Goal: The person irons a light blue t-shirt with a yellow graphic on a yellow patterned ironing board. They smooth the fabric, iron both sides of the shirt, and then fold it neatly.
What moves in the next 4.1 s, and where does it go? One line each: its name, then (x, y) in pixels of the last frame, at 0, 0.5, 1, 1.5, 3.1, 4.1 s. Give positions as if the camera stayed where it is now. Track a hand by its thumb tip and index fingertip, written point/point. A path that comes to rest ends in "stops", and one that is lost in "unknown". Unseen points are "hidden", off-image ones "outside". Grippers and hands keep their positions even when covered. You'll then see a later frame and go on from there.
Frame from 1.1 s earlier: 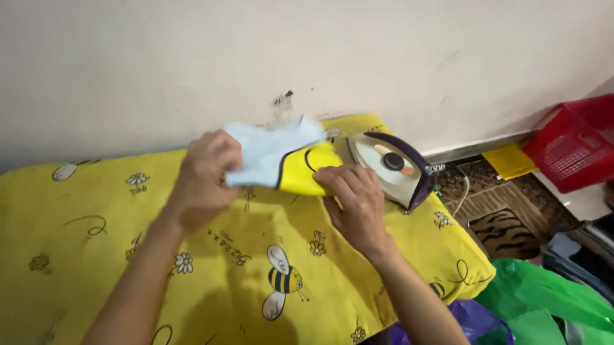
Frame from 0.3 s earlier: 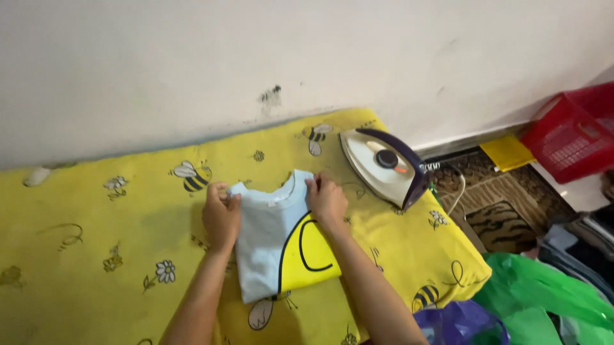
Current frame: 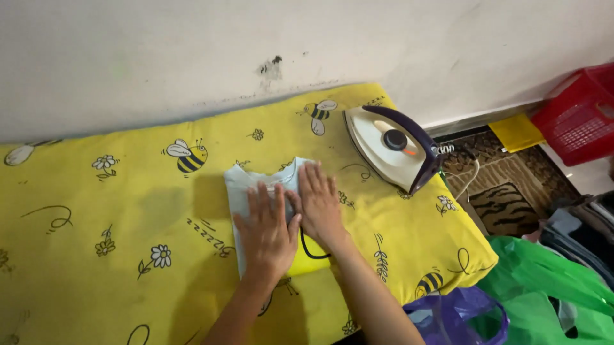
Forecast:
light blue t-shirt with yellow graphic: (278, 218) (284, 222) (278, 231) (277, 231) (287, 231) outside
white and purple clothes iron: (394, 147) (385, 147) (305, 192) (295, 183) (363, 110) (363, 110)
left hand: (300, 216)/(277, 185) (315, 251)/(303, 220) (248, 277)/(225, 247) (245, 283)/(213, 246) (288, 261)/(287, 257) outside
right hand: (285, 192)/(299, 170) (381, 115)/(384, 110) (266, 196)/(295, 174) (261, 191)/(283, 166) (295, 187)/(314, 180) outside

